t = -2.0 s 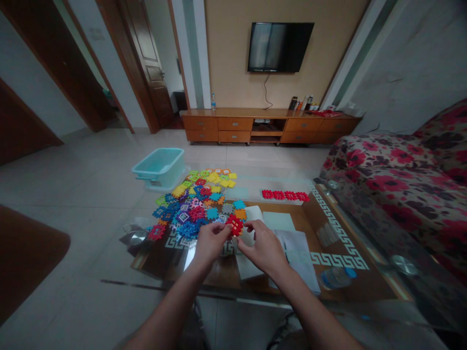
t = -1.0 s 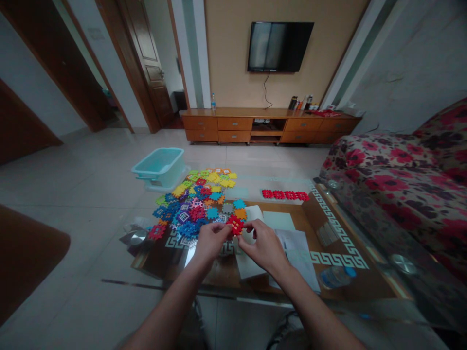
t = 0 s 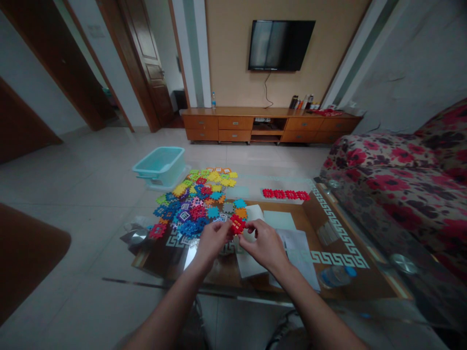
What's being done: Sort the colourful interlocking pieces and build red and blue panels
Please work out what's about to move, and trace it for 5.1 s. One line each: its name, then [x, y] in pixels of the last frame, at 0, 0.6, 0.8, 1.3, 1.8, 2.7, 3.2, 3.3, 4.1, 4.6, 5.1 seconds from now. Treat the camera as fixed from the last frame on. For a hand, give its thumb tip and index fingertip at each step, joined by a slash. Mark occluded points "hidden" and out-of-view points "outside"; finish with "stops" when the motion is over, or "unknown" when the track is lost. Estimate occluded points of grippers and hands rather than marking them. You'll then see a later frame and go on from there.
red interlocking piece: [236, 225] [250, 207] [259, 200] [270, 202] stops
right hand: [244, 235]/[245, 230] [252, 215]/[256, 214] [259, 207]/[265, 208] [267, 207]/[274, 210] stops

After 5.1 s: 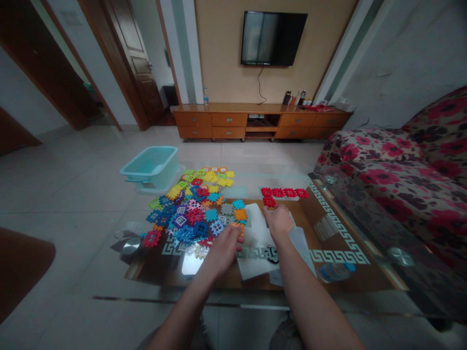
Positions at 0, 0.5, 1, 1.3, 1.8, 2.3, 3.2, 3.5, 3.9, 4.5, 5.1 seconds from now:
red interlocking piece: [196, 215] [196, 215] [196, 215] [196, 215] [196, 215] [200, 215] [197, 208] [211, 207] [248, 217] [250, 218] [252, 213]
left hand: [239, 227]/[243, 235] [240, 227]/[244, 235] [241, 229]/[240, 232] [223, 220]/[218, 216] [201, 218]/[199, 214] [201, 216]/[195, 214] [195, 211]/[197, 214] [201, 202]/[204, 211] [233, 218]/[233, 214] [211, 215]/[210, 206] [207, 214]/[201, 208]
right hand: [268, 207]/[276, 208] [267, 207]/[277, 208] [269, 206]/[278, 208] [272, 205]/[278, 207] [275, 204]/[278, 203] [278, 205]/[279, 203] [275, 207]/[275, 205] [265, 209]/[263, 210] [248, 208]/[243, 218] [249, 216]/[247, 221] [252, 214]/[252, 219]

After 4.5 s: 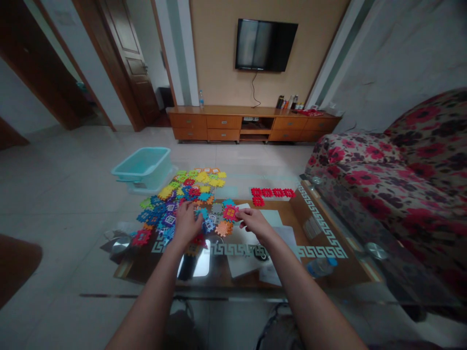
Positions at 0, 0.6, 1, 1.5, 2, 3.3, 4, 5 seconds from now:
red interlocking piece: [231, 213] [234, 209] [235, 210] [235, 210] [238, 222] [241, 224] [235, 229] [229, 229]
red interlocking piece: hidden hidden hidden hidden [201, 215] [217, 228] stops
left hand: [200, 213]/[200, 205] [197, 212]/[192, 207] [197, 213]/[191, 208] [196, 210]/[193, 207] [195, 217]/[199, 210] [222, 233]/[212, 216] [218, 227]/[213, 217] [220, 229]/[209, 225]
right hand: [236, 214]/[235, 218] [240, 212]/[239, 217] [240, 213]/[239, 218] [240, 212]/[238, 216] [241, 221]/[242, 222] [248, 223]/[248, 219] [242, 227]/[241, 223] [238, 228]/[239, 224]

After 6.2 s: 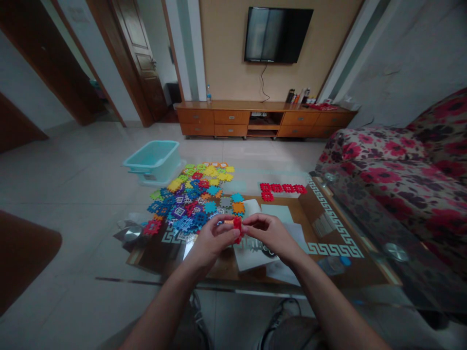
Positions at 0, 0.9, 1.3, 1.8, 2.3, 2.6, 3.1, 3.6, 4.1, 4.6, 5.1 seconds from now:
red interlocking piece: [239, 229] [238, 230] [238, 230] [238, 232] [238, 232] [233, 229] [225, 218] [227, 219] [229, 219] [235, 213] [276, 196]
red interlocking piece: [236, 229] [237, 230] [236, 230] [236, 232] [236, 232] [232, 229] [224, 218] [225, 219] [227, 219] [234, 213] [276, 196]
left hand: [240, 230]/[233, 218] [241, 231]/[233, 223] [239, 228]/[232, 223] [239, 230]/[232, 225] [238, 228]/[233, 224] [234, 222]/[228, 220] [225, 216]/[219, 212] [228, 217]/[221, 213] [229, 218]/[222, 213] [227, 217]/[223, 214] [224, 216]/[224, 214]
right hand: [243, 229]/[243, 224] [244, 241]/[233, 215] [241, 243]/[233, 215] [241, 244]/[234, 220] [240, 245]/[234, 221] [235, 243]/[237, 216] [231, 230]/[231, 227] [229, 230]/[230, 229] [230, 230]/[230, 230] [238, 222]/[240, 222] [273, 202]/[279, 202]

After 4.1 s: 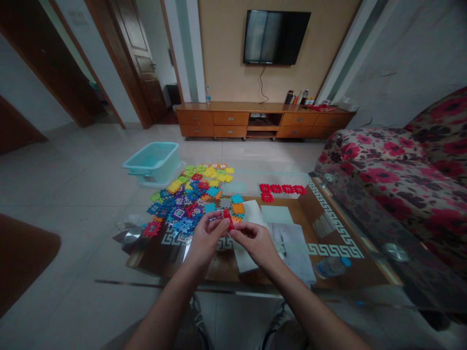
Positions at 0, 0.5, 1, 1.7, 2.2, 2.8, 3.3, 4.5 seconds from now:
red interlocking piece: [228, 220] [235, 214] [276, 197] stops
red interlocking piece: [227, 220] [234, 214] [276, 197] stops
right hand: [230, 231]/[230, 231] [238, 223]/[240, 223] [273, 202]/[279, 202] [278, 200]/[286, 203] stops

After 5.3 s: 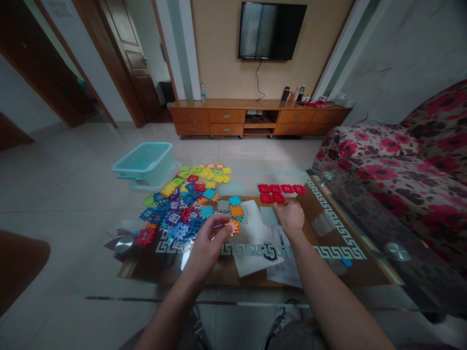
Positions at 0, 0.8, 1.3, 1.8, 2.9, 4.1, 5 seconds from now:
red interlocking piece: [144, 236] [145, 236] [145, 237] [158, 232] [229, 246] [247, 241] [246, 225]
left hand: [231, 224]/[230, 221] [173, 230]/[163, 224] [148, 236]/[132, 237] [156, 232]/[148, 230] [226, 237]/[227, 223] [213, 219]/[209, 208] [205, 199]/[202, 189]
right hand: [276, 203]/[285, 205] [279, 210]/[279, 208] [257, 224]/[259, 217] [260, 224]/[262, 217] [236, 238]/[232, 233] [250, 230]/[244, 227] [249, 222]/[243, 218]

